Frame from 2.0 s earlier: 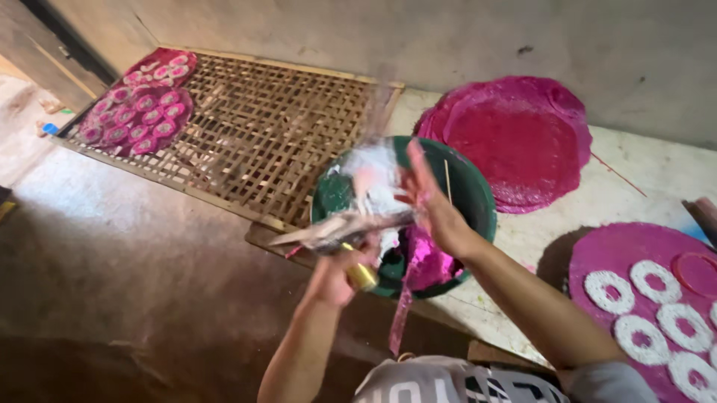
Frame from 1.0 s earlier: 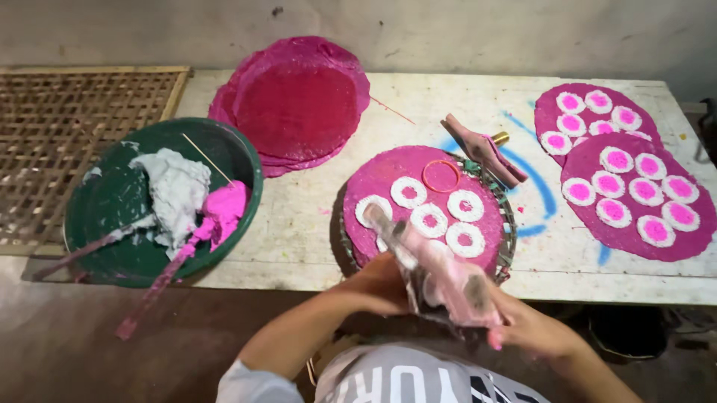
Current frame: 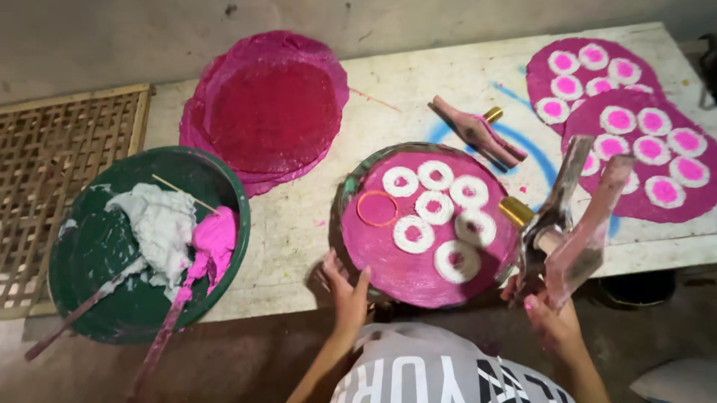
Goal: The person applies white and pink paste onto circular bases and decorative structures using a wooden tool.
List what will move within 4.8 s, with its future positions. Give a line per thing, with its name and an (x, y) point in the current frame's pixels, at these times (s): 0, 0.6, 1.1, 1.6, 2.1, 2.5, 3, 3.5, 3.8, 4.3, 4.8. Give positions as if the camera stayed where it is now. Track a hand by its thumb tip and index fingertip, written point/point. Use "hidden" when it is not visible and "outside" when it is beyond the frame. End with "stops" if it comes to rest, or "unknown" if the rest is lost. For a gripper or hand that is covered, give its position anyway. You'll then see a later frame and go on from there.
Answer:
wooden press with brass nozzle for white paste: (563, 241) (583, 222) (623, 248) (630, 230) (643, 241) (654, 258) (668, 270) (521, 233) (491, 215) (448, 206) (457, 190)
round woven tray with pink mat and white paste rings: (428, 226) (433, 223) (450, 219) (461, 210) (473, 202) (471, 203) (478, 199) stops
thin orange ring: (378, 209) (378, 209) (378, 209) (378, 209) (378, 209) (378, 209) (460, 221) (450, 225) stops
left hand: (369, 271)/(335, 252) (358, 261)/(342, 240) (367, 257)/(349, 227) (383, 230)/(370, 202) (390, 221)/(380, 192) (391, 211)/(376, 197) (453, 246)/(421, 202) (427, 186)/(441, 168) (407, 168)/(427, 162) (362, 182)/(377, 183) (376, 169)/(392, 171)
right hand: (531, 302)/(521, 274) (525, 268)/(543, 242) (559, 268)/(568, 253) (563, 254)/(576, 240) (573, 257)/(580, 248) (575, 265)/(582, 253) (594, 291)/(602, 276) (568, 265)/(519, 265) (532, 218)/(532, 260) (477, 202)/(496, 236) (488, 191)/(499, 208)

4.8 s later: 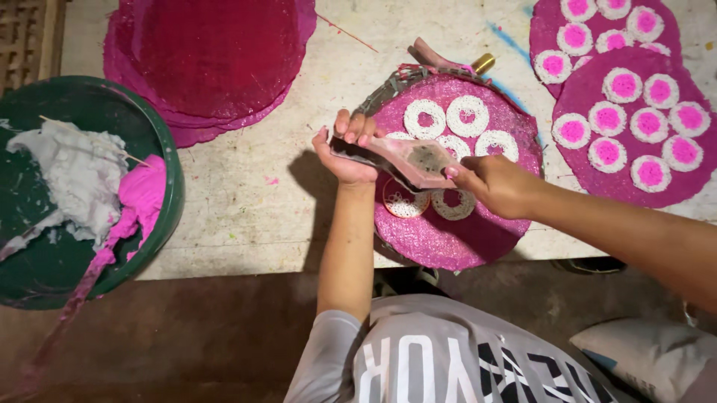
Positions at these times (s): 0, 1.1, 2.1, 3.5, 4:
wooden press with brass nozzle for white paste: (417, 163) (576, 174) (581, 180) stops
thin orange ring: (406, 196) (406, 197) (431, 243) stops
left hand: (321, 128)/(341, 133) (431, 212)/(385, 174) (436, 243)/(428, 224) (398, 239)/(397, 233) (394, 240)/(400, 218)
right hand: (451, 169)/(464, 187) (622, 206)/(549, 216) (630, 214)/(555, 217) (616, 222)/(546, 220) (613, 220)/(547, 217)

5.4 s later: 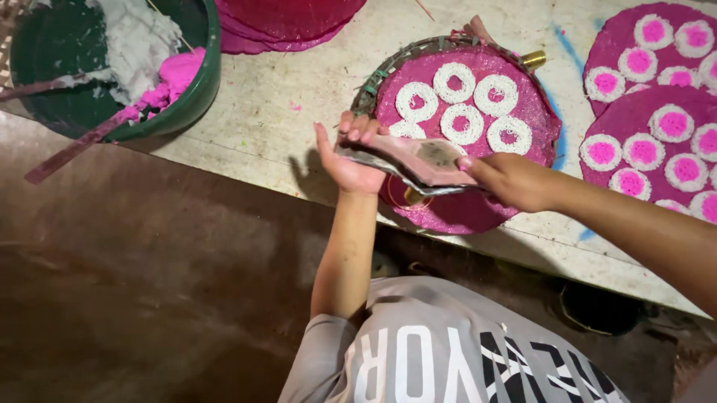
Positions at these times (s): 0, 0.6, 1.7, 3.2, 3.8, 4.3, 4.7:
wooden press with brass nozzle for white paste: (426, 165) (430, 165) (562, 177) (280, 93) stops
pink-stained wooden press with brass nozzle: (499, 47) (499, 47) (499, 47) (499, 47) (499, 47) (512, 59) (512, 74)
round woven tray with pink mat and white paste rings: (459, 134) (459, 134) (459, 134) (459, 134) (422, 149) (425, 147) (430, 154)
thin orange ring: (410, 188) (410, 188) (408, 195) (284, 166) stops
left hand: (314, 122)/(344, 132) (325, 135)/(347, 147) (427, 217)/(393, 169) (306, 159)/(307, 139) (317, 132)/(313, 128) (329, 135)/(322, 128) (332, 143)/(326, 133)
right hand: (464, 164)/(485, 195) (461, 169)/(481, 185) (603, 214)/(551, 229) (431, 94)/(465, 74) (531, 170)/(536, 157) (544, 96)/(561, 85) (537, 157)/(531, 153)

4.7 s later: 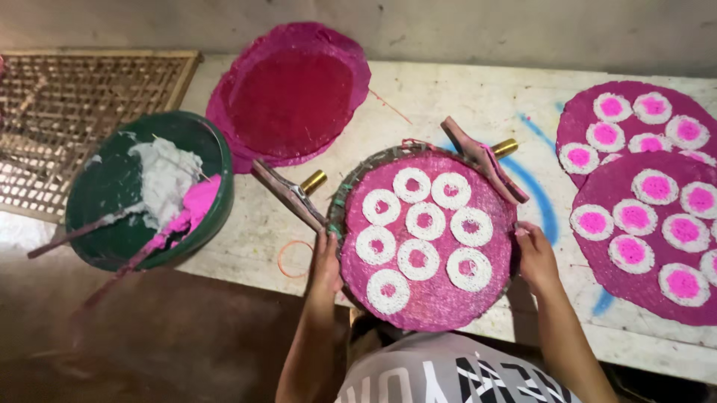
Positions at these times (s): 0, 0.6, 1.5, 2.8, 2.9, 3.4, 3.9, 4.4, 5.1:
pink-stained wooden press with brass nozzle: (484, 160) (483, 154) outside outside (11, 321) (90, 243) (87, 242) (70, 222) (74, 225)
round woven tray with pink mat and white paste rings: (423, 235) (414, 223) stops
pink-stained wooden spatula: (127, 267) (127, 267) (127, 267) (144, 212) (163, 188) (198, 158) (239, 204) (177, 238) (170, 209)
left hand: (332, 235)/(328, 226) (316, 243)/(299, 230) (87, 364)/(90, 335) (29, 332)/(29, 319) (40, 322)/(38, 314) (106, 250)/(102, 242) (107, 248)/(101, 236) (93, 235)/(86, 220) (81, 236)/(61, 203)
right hand: (523, 230)/(517, 226) (499, 179)/(515, 163) outside/(57, 394) (65, 232)/(57, 221) (88, 190)/(85, 180) (96, 189)/(106, 188) (177, 217)/(182, 217) (87, 244)/(97, 240) (59, 245)/(49, 228)

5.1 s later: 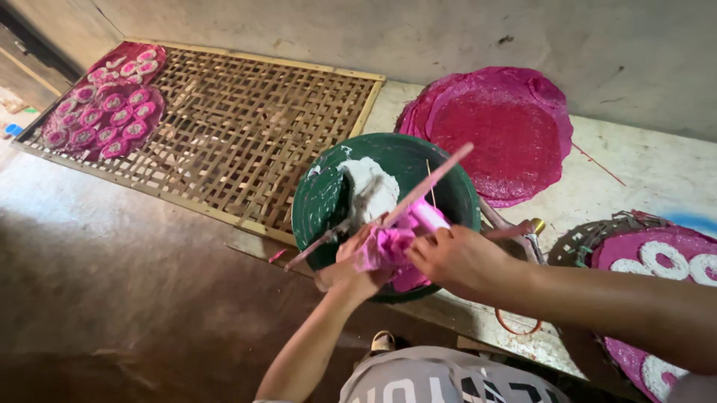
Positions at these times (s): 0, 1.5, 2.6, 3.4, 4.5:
pink-stained wooden press with brass nozzle: (387, 237) (346, 199) (381, 241) (359, 230) (358, 184)
pink-stained wooden spatula: (459, 237) (397, 236) (467, 232) (434, 237) (407, 229)
left hand: (398, 251)/(390, 214) (347, 201)/(336, 186) (391, 263)/(386, 231) (374, 248)/(362, 229) (361, 191)/(347, 172)
right hand: (439, 263)/(419, 242) (428, 261)/(404, 233) (442, 262)/(415, 242) (473, 249)/(453, 232) (417, 248)/(411, 225)

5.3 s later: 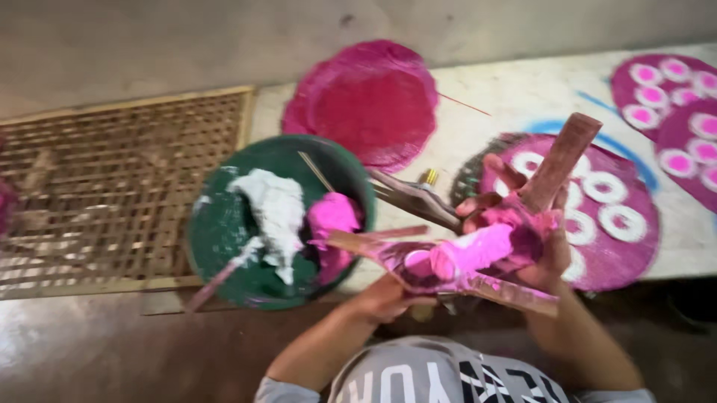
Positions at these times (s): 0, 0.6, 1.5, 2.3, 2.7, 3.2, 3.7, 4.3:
pink-stained wooden press with brass nozzle: (465, 255) (627, 297) (571, 183) (582, 195) (599, 217) (615, 206) (604, 193) (563, 159)
left hand: (436, 297)/(447, 276) (633, 320)/(626, 273) (494, 145)/(501, 137) (497, 146)/(508, 140) (508, 169)/(526, 172) (535, 145)/(552, 149) (523, 146)/(536, 151) (489, 118)/(500, 119)
right hand: (559, 222)/(507, 164) (672, 308)/(675, 238) (615, 188)/(599, 219) (630, 219)/(622, 252) (647, 237)/(637, 274) (658, 234)/(630, 262) (644, 204)/(639, 240) (605, 174)/(597, 210)

